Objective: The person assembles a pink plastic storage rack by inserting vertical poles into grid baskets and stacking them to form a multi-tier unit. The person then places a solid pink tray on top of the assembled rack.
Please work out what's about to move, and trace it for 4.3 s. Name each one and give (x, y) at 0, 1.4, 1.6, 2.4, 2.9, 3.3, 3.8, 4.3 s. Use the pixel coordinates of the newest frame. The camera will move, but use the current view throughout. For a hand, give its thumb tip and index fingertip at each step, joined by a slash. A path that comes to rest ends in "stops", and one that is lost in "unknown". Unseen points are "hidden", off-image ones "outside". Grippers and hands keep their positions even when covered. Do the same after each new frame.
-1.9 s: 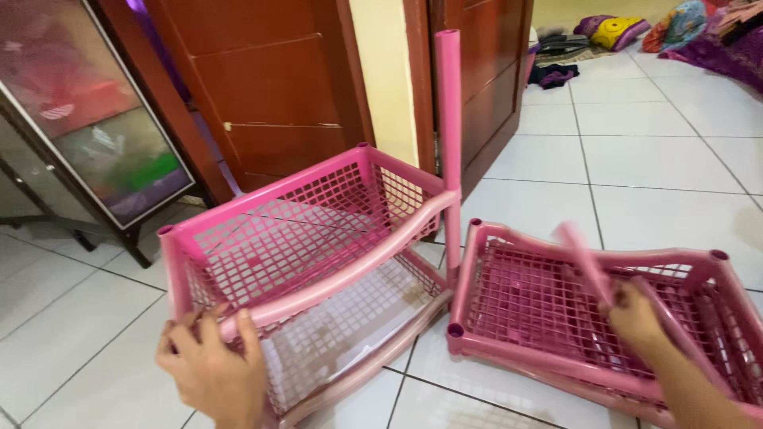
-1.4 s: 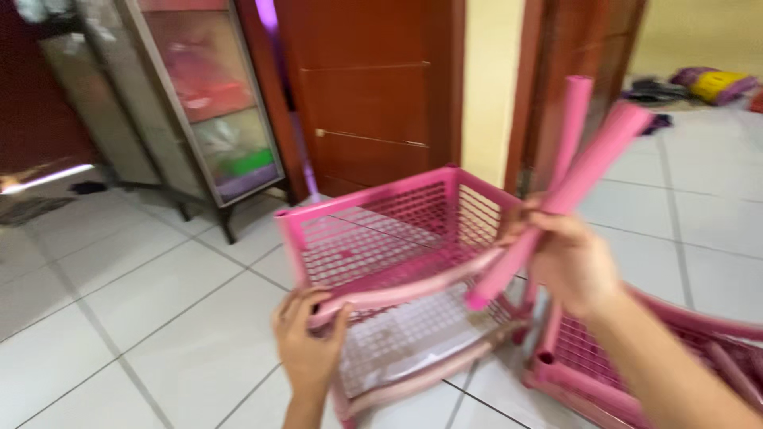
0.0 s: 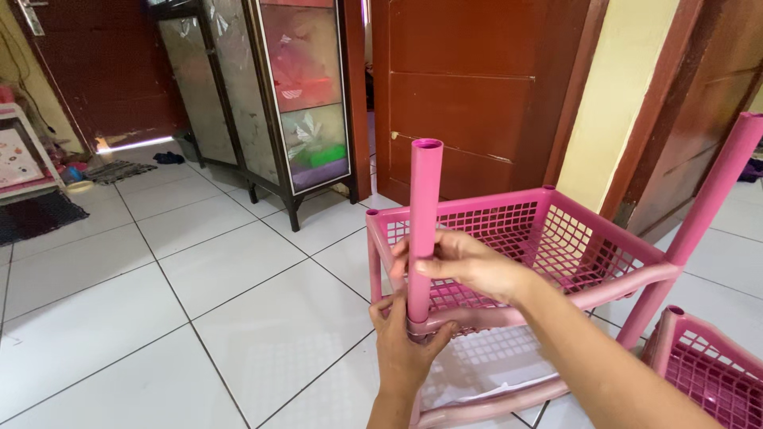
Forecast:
pink two-tier plastic rack: (519, 298) (525, 301) (525, 301) (520, 296) (523, 295) (519, 291) (481, 308) (469, 300)
pink plastic pole: (422, 232) (417, 241) (415, 240) (411, 239) (415, 241) (406, 237) (348, 213) (353, 199)
left hand: (455, 331)/(410, 287) (447, 331)/(387, 288) (445, 331)/(381, 288) (442, 328)/(389, 291) (440, 331)/(393, 292) (445, 326)/(394, 287) (363, 298)/(308, 277) (562, 333)/(521, 291)
right hand: (414, 269)/(397, 253) (390, 241)/(399, 259) (392, 238)/(399, 258) (385, 277)/(405, 281) (385, 262)/(398, 282) (382, 253)/(385, 268) (653, 304)/(678, 283) (639, 335)/(638, 285)

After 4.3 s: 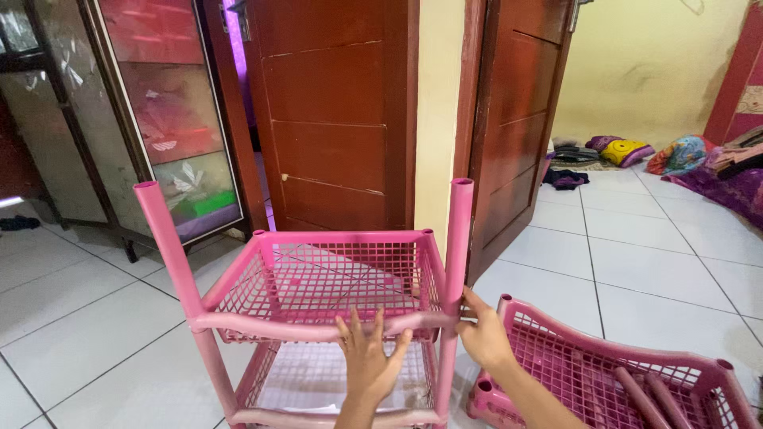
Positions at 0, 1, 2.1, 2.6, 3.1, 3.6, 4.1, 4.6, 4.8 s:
pink two-tier plastic rack: (334, 322) (279, 317) (279, 317) (279, 317) (318, 328) (312, 338) (310, 335) (321, 334) (318, 327)
pink plastic pole: (169, 250) (214, 243) (214, 243) (214, 243) (179, 211) (250, 191) stops
pink plastic pole: hidden (667, 400) (672, 361) (576, 245) (477, 227) (431, 233) (430, 217) (438, 227) (439, 224)
left hand: (409, 335)/(379, 305) (511, 354)/(506, 325) (556, 370)/(552, 353) (426, 321)/(420, 271) (418, 314)/(413, 300) (428, 315)/(409, 310) stops
right hand: (463, 324)/(460, 284) (539, 358)/(536, 328) (657, 388)/(667, 380) (531, 262)/(531, 261) (453, 246)/(457, 242) (428, 264)/(431, 255) (415, 228)/(426, 239) (423, 235)/(432, 251) (429, 232)/(430, 245)

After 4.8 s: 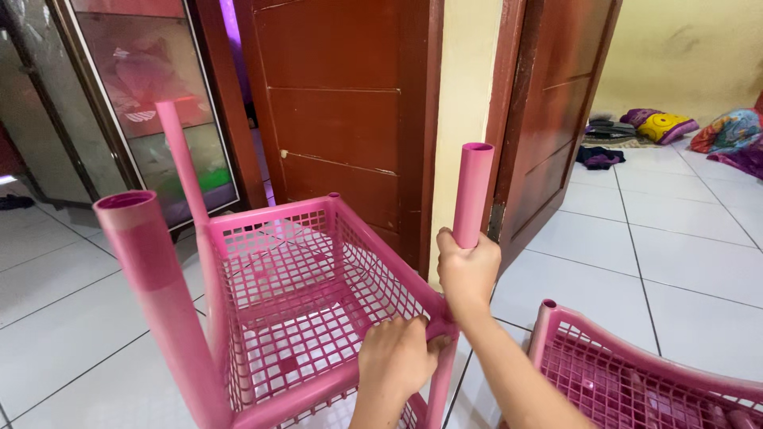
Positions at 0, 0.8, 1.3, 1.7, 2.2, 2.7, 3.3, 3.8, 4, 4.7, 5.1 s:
pink two-tier plastic rack: (312, 328) (315, 331) (317, 325) (325, 321) (307, 322) (307, 322) (307, 322) (329, 307) (337, 312) (346, 316) (293, 287)
pink plastic pole: (184, 163) (184, 163) (184, 163) (184, 163) (184, 163) hidden hidden (181, 163) (207, 166) (261, 146) (299, 133)
pink plastic pole: (466, 229) (452, 229) (454, 237) (449, 239) (430, 218) (430, 218) (430, 218) (458, 238) (473, 263) (462, 290) (185, 255)
pink plastic pole: outside outside outside outside outside outside outside outside (729, 185) (639, 238) (620, 257)
left hand: (446, 340)/(421, 336) (445, 337)/(417, 339) (440, 342)/(414, 337) (440, 342)/(409, 337) (553, 412)/(545, 374) outside (663, 417)/(661, 400) (439, 334)/(415, 313) (429, 326)/(405, 356) (465, 413)/(425, 362) (267, 358)/(248, 339)
right hand: (445, 231)/(447, 249) (428, 260)/(449, 274) (436, 248)/(438, 266) (419, 254)/(429, 265) (646, 394)/(659, 376) outside outside (569, 194)/(578, 178) (529, 212)/(542, 204) (511, 249)/(517, 237) (500, 258)/(506, 245)

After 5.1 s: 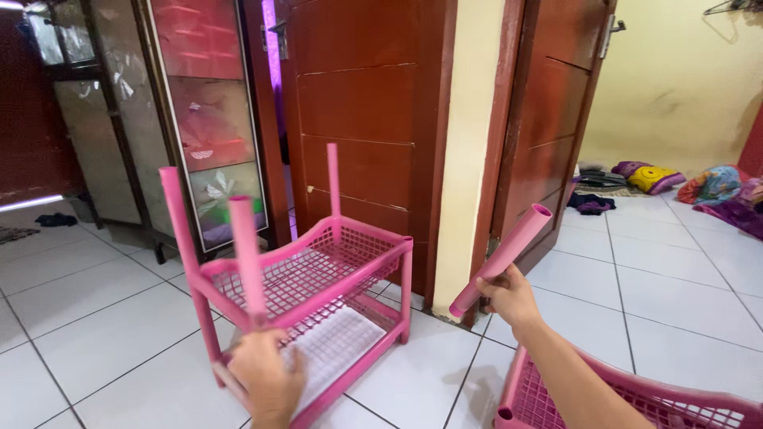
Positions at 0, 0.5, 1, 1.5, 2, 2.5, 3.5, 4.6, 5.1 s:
pink two-tier plastic rack: (308, 304) (307, 307) (331, 331) (336, 335) (326, 338) (328, 336) (327, 335) (318, 332) (318, 332)
pink plastic pole: (334, 181) (341, 180) (420, 195) (438, 196) stops
pink plastic pole: (249, 262) (218, 267) (185, 258) (191, 252) stops
pink plastic pole: (501, 260) (478, 262) (520, 249) (508, 257) (459, 252) (461, 252) (457, 251) stops
left hand: (295, 348)/(283, 331) (321, 320)/(298, 291) (314, 308)/(305, 296) (429, 326)/(424, 321) (431, 326)/(420, 322) (443, 338)/(419, 326) (442, 334)/(416, 326) (448, 334)/(429, 296) (552, 420)/(539, 373)
right hand: (479, 280)/(485, 270) (460, 286)/(462, 274) (499, 262)/(509, 261) (488, 271)/(491, 267) (453, 280)/(451, 259) (438, 266)/(453, 276) (435, 284)/(449, 291) (499, 278)/(514, 275) outside

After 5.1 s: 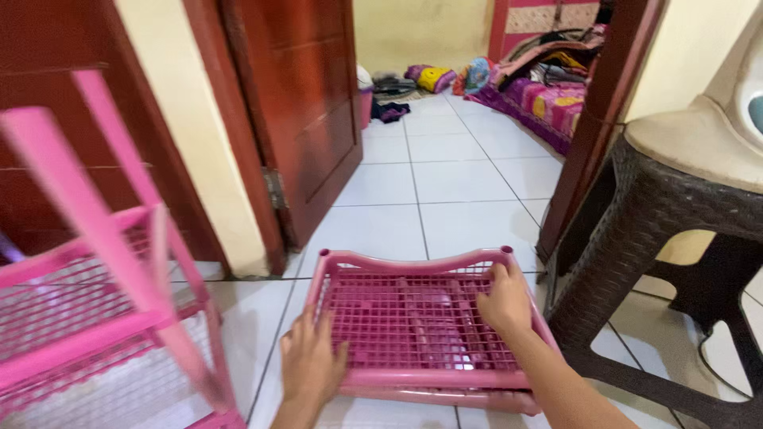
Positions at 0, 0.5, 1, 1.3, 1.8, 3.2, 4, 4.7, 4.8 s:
pink plastic grid basket: (423, 322) (413, 321) (421, 234) (367, 98) outside outside outside outside outside
left hand: (345, 346)/(326, 307) (304, 358)/(287, 361) (295, 298)/(280, 296) (180, 197)/(162, 193) outside unknown
right hand: (482, 295)/(490, 275) (513, 345)/(515, 301) (457, 300)/(439, 286) (437, 188)/(443, 157) outside outside outside outside outside

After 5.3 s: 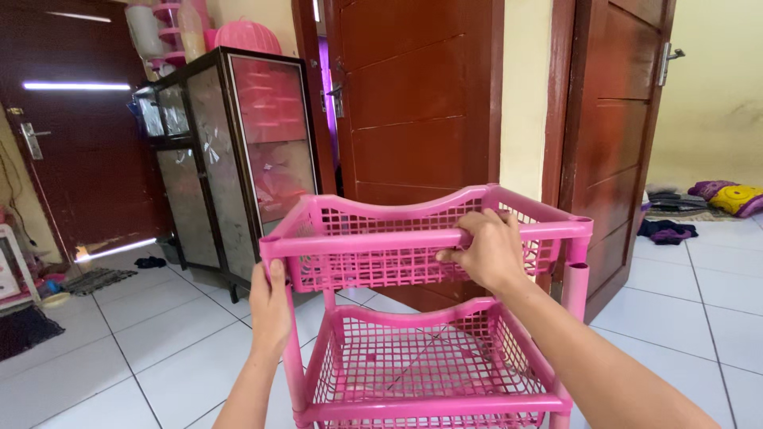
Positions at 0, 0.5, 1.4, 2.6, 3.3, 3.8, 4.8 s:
pink plastic grid basket: (420, 238) (416, 242) (418, 239) (399, 243) (410, 246) (413, 249) (442, 248)
left hand: (275, 262)/(283, 268) (283, 264)/(287, 274) (273, 266)/(277, 265) (532, 287)/(546, 229) (426, 272)/(427, 220) (278, 274)/(280, 273) (320, 292)/(309, 285)
right hand: (439, 259)/(456, 234) (558, 206)/(585, 196) (570, 259)/(574, 249) (543, 284)/(561, 233) (558, 286)/(579, 234) (430, 279)/(433, 233) (309, 242)/(315, 244)

